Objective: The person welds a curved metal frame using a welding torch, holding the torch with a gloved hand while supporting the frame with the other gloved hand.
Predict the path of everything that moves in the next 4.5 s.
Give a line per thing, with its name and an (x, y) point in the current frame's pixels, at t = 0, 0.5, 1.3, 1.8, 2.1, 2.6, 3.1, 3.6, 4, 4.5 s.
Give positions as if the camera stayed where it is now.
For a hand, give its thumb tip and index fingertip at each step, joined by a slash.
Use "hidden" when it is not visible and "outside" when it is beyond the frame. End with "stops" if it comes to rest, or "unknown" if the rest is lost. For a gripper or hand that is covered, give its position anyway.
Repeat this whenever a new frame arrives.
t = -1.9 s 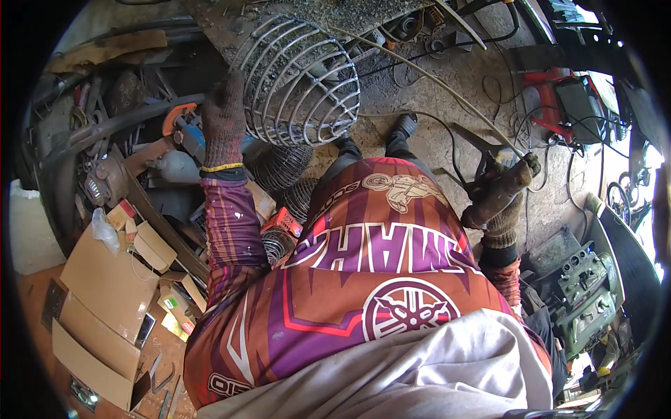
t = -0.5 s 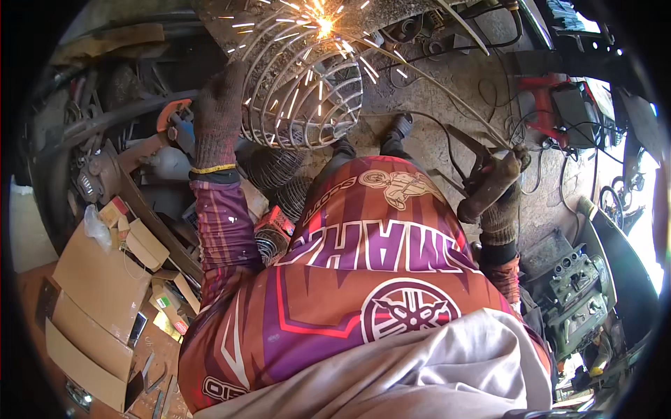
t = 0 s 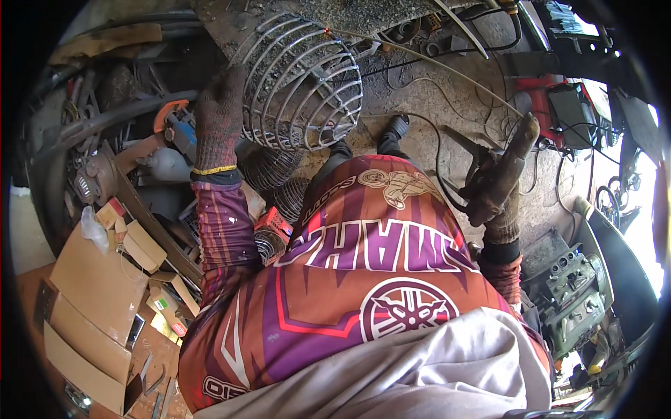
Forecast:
welding torch (electrode holder with rod): (505, 172) (507, 191) (493, 191) (493, 191) (493, 192) (498, 188) (502, 185) (498, 185) stops
right hand: (483, 177)/(483, 167) (479, 178)/(488, 167) (476, 183)/(480, 171) (476, 183)/(481, 169) (476, 184)/(481, 169) (484, 179)/(490, 166) (479, 184)/(484, 173) (480, 182)/(482, 171) (488, 192)/(486, 172) (490, 178)/(487, 166)

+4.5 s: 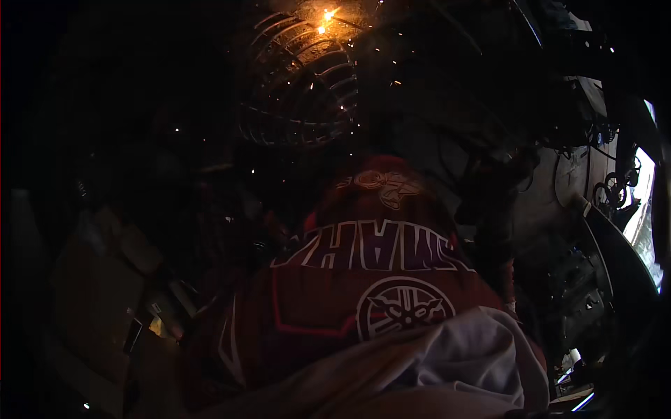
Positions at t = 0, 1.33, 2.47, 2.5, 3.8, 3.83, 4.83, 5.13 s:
left hand: (239, 78)/(229, 79) (238, 59)/(231, 71) (246, 73)/(230, 64) (244, 70)/(229, 65) (234, 79)/(232, 58) (236, 75)/(232, 59) (241, 83)/(231, 79) (242, 66)/(234, 74)
right hand: (488, 176)/(485, 164) (497, 167)/(481, 171) (506, 171)/(484, 164) (506, 170)/(483, 164) (500, 175)/(482, 167) (498, 176)/(482, 166) (467, 178)/(478, 162) (486, 168)/(481, 166)

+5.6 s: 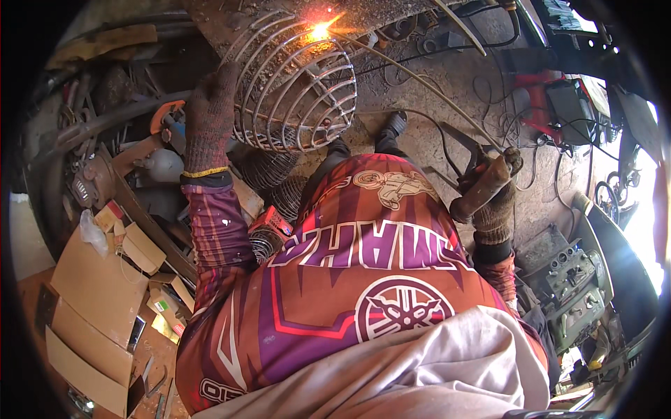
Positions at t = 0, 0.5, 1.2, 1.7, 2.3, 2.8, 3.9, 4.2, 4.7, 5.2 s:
curved metal wire cage frame: (292, 82) (292, 82) (292, 82) (292, 84) (291, 80) (292, 75) (273, 89) (269, 89) (271, 90) (291, 94)
welding torch (electrode holder with rod): (486, 185) (486, 183) (488, 182) (487, 182) (489, 182) (492, 183) (501, 176) (502, 175) (501, 174) (495, 180)
left hand: (237, 70)/(229, 76) (225, 77)/(233, 89) (232, 70)/(236, 85) (225, 82)/(215, 82) (237, 85)/(229, 78) (234, 75)/(233, 86) (217, 98)/(212, 101) (218, 93)/(215, 98) (212, 96)/(214, 90) (228, 71)/(233, 91)
right hand: (478, 173)/(478, 165) (477, 174)/(479, 164) (486, 166)/(480, 165) (478, 172)/(481, 162) (485, 168)/(479, 163) (490, 164)/(482, 164) (485, 165)/(487, 158) (488, 162)/(487, 157) (486, 163)/(487, 156) (481, 166)/(482, 160)

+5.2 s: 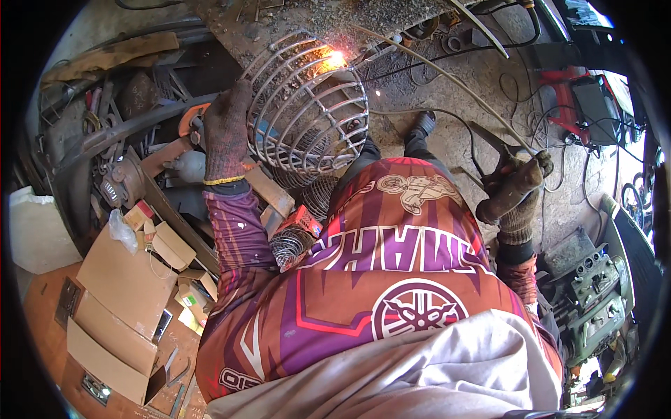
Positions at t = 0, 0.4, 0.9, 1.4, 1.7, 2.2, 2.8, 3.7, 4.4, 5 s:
welding torch (electrode holder with rod): (515, 188) (505, 189) (502, 186) (511, 176) (501, 187) (513, 181) (504, 185) stops
left hand: (243, 84)/(250, 102) (243, 79)/(246, 88) (245, 79)/(252, 92) (244, 81)/(244, 91) (245, 78)/(247, 88) (243, 80)/(244, 87) (239, 86)/(245, 90) (247, 78)/(246, 78) (247, 76)/(248, 90) (245, 80)/(247, 79)
right hand: (501, 174)/(503, 167) (491, 180)/(495, 166) (485, 183)/(493, 162) (485, 183)/(491, 165) (483, 183)/(494, 163) (495, 172)/(497, 161) (493, 174)/(492, 167) (492, 179)/(497, 160) stops

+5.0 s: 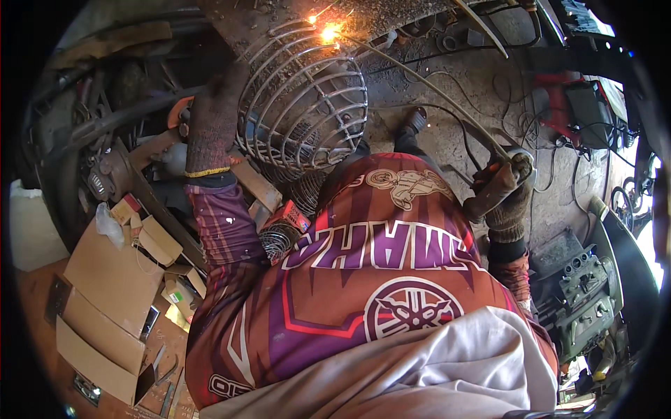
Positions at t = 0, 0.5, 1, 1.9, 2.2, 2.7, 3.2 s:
left hand: (239, 72)/(240, 71) (243, 68)/(241, 73) (232, 87)/(232, 81) (241, 77)/(240, 86) (242, 79)/(240, 88) (229, 92)/(232, 86) (225, 94)/(225, 85)
right hand: (482, 181)/(490, 161) (478, 182)/(487, 160) (477, 179)/(489, 155) (493, 169)/(489, 165) (487, 168)/(490, 163) (491, 173)/(487, 158) (509, 171)/(496, 153)

